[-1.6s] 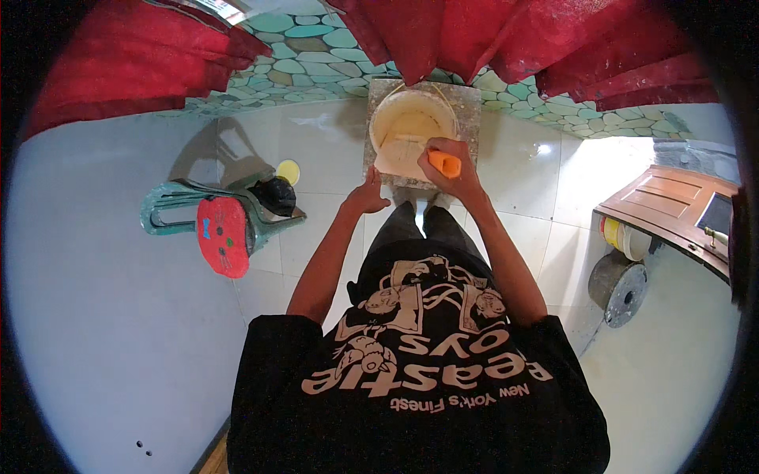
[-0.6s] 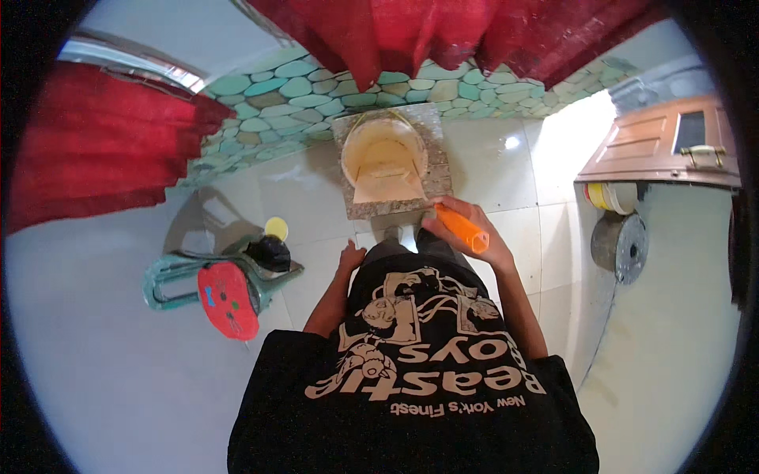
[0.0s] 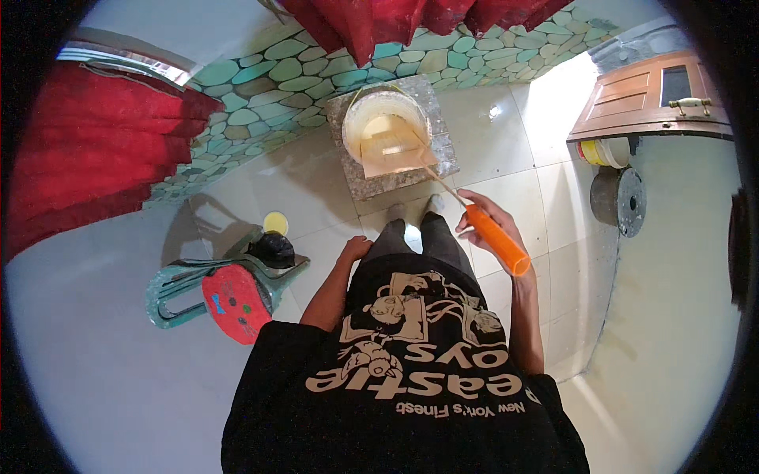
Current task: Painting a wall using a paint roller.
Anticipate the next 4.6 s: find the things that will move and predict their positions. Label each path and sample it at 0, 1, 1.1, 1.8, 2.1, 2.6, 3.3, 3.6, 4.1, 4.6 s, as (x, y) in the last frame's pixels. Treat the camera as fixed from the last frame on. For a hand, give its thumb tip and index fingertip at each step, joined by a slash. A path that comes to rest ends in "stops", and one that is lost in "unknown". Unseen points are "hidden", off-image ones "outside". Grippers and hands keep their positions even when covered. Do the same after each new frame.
paint roller with orange handle: (472, 213) (462, 170) (457, 156) (443, 167) (419, 140) (445, 145) (430, 143) (442, 145) (429, 153) (465, 155)
left hand: (366, 245)/(367, 241) (383, 205)/(367, 173) (383, 205)/(369, 172) (383, 209)/(367, 177) stops
right hand: (472, 222)/(459, 199) (456, 175)/(456, 174) (444, 159)/(445, 159) (429, 170)/(430, 171) (404, 145)/(408, 145) (432, 150)/(435, 151) (417, 147)/(420, 148) (426, 149)/(430, 150) (415, 155)/(419, 155) (444, 156)/(449, 161)

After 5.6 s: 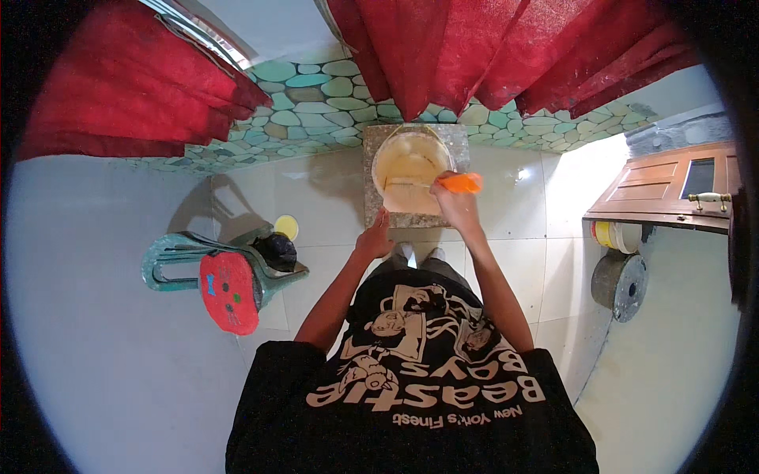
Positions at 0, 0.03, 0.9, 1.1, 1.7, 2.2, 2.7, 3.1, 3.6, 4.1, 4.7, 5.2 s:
paint roller with orange handle: (446, 182) (441, 181) (497, 236) (507, 246) (491, 216) (479, 180) (496, 221) (465, 188) (451, 204) (453, 263) (444, 267) (485, 316)
left hand: (389, 244)/(382, 209) (390, 244)/(382, 210) (392, 245)/(384, 211) (391, 246)/(384, 212) (390, 245)/(382, 211) (390, 245)/(382, 211) (389, 246)/(381, 212) (391, 246)/(383, 211) (390, 246)/(382, 210) (375, 245)/(375, 231) (359, 274)/(358, 273) (403, 257)/(395, 258)
right hand: (431, 188)/(434, 190) (428, 186)/(431, 187) (483, 239)/(486, 239) (490, 249)/(493, 249) (477, 217)/(477, 218) (464, 183)/(467, 184) (480, 222)/(481, 226) (452, 188)/(453, 191) (438, 205)/(441, 206) (465, 270)/(451, 260) (452, 306)/(454, 304) (471, 352)/(474, 348)

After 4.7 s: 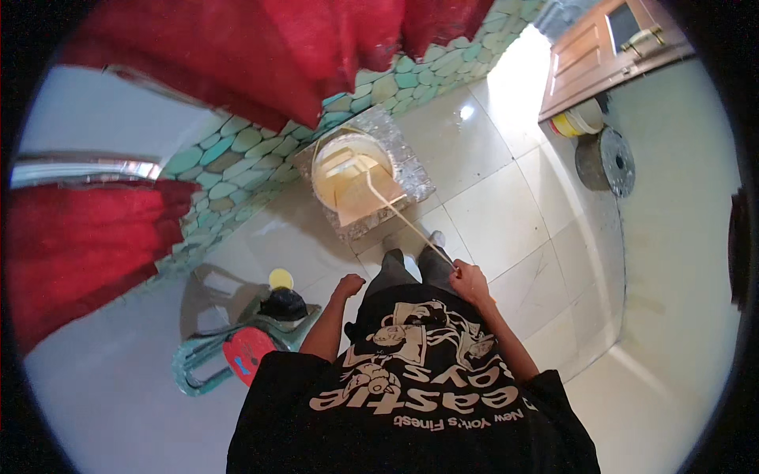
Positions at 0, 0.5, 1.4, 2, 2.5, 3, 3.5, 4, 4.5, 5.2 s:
paint roller with orange handle: (429, 243) (493, 268) (529, 345) (570, 347) (620, 342) (643, 312) (637, 303) (634, 295) (635, 289) (636, 281)
left hand: (362, 286)/(362, 285) (393, 251)/(386, 255) (507, 246)/(501, 244) (589, 268)/(584, 265) (596, 273)/(590, 270) (625, 276)/(620, 271) (613, 308)/(607, 298) (609, 307)/(602, 299) (609, 307)/(602, 300) (592, 293)/(587, 290)
right hand: (455, 275)/(456, 273) (497, 307)/(498, 302) (510, 343)/(509, 346) (559, 345)/(556, 347) (616, 344)/(613, 343) (643, 316)/(639, 314) (637, 304)/(634, 303) (635, 295)/(632, 294) (636, 289)/(633, 287) (637, 280)/(634, 278)

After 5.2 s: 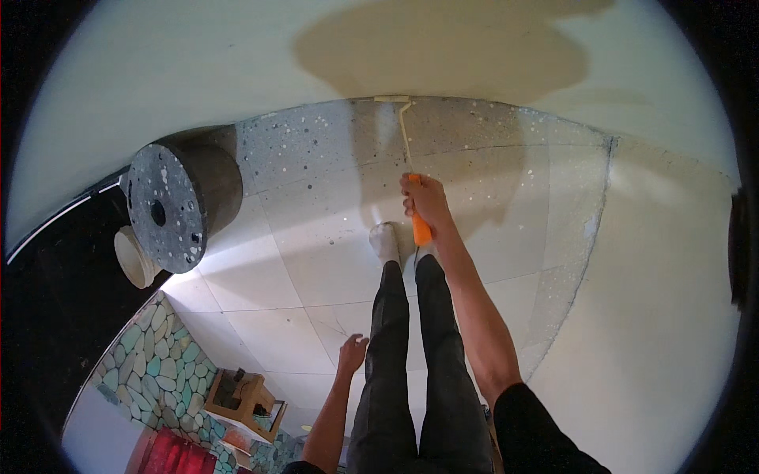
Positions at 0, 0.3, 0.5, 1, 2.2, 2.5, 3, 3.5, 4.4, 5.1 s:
paint roller with orange handle: (413, 175) (415, 196) (420, 176) (438, 192) (427, 220) (423, 186) (403, 196) (403, 198) (443, 216) (461, 190)
left hand: (363, 340)/(359, 335) (368, 320)/(366, 314) (374, 316)/(371, 308) (365, 320)/(363, 313) (371, 317)/(370, 309) (382, 313)/(379, 306) (376, 315)/(373, 308) (377, 318)/(374, 312) stops
right hand: (403, 185)/(400, 179) (406, 203)/(403, 198) (405, 187)/(403, 181) (425, 205)/(421, 195) (417, 237)/(415, 224) (407, 200)/(407, 191) (393, 210)/(393, 202) (386, 210)/(391, 199) (430, 225)/(432, 209) (449, 203)/(448, 190)

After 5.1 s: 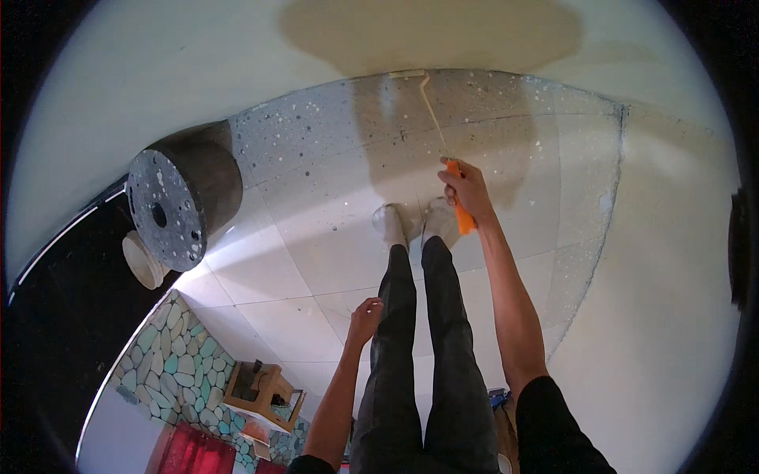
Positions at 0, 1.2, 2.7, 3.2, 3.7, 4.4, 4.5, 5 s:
paint roller with orange handle: (451, 162) (456, 185) (473, 171) (443, 148) (410, 160) (377, 196) (380, 172) (371, 192)
left hand: (374, 304)/(375, 300) (366, 299)/(366, 295) (371, 304)/(371, 300) (384, 290)/(384, 285) (393, 287)/(392, 283) (384, 271)/(400, 270) (384, 266)/(402, 267) (349, 258)/(383, 261)
right hand: (437, 178)/(436, 164) (443, 211)/(443, 187) (463, 194)/(461, 175) (426, 174)/(428, 156) (394, 186)/(400, 164) (360, 220)/(366, 197) (362, 204)/(367, 182) (358, 228)/(366, 202)

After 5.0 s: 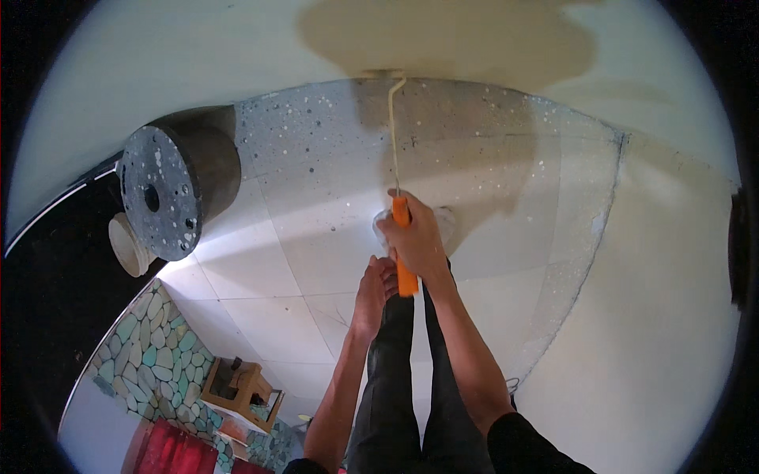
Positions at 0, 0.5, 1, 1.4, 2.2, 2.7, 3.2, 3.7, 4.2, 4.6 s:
paint roller with orange handle: (398, 197) (392, 236) (391, 224) (387, 245) (377, 173) (387, 169) (433, 177) (410, 163) (398, 194) (389, 209)
left hand: (367, 261)/(399, 266) (361, 267)/(402, 270) (371, 246)/(391, 245) (370, 267)/(393, 274) (392, 216)/(386, 220) (406, 206)/(400, 209) (455, 196)/(446, 206) (434, 192)/(428, 201) (414, 233)/(406, 235) (407, 258)/(396, 255)
right hand: (384, 231)/(390, 205) (382, 255)/(385, 225) (379, 235)/(380, 223) (386, 252)/(381, 241) (398, 343)/(400, 324) (439, 336)/(440, 319) (448, 338)/(449, 321) (448, 336)/(448, 320) (445, 336)/(445, 321) (441, 336)/(441, 319)

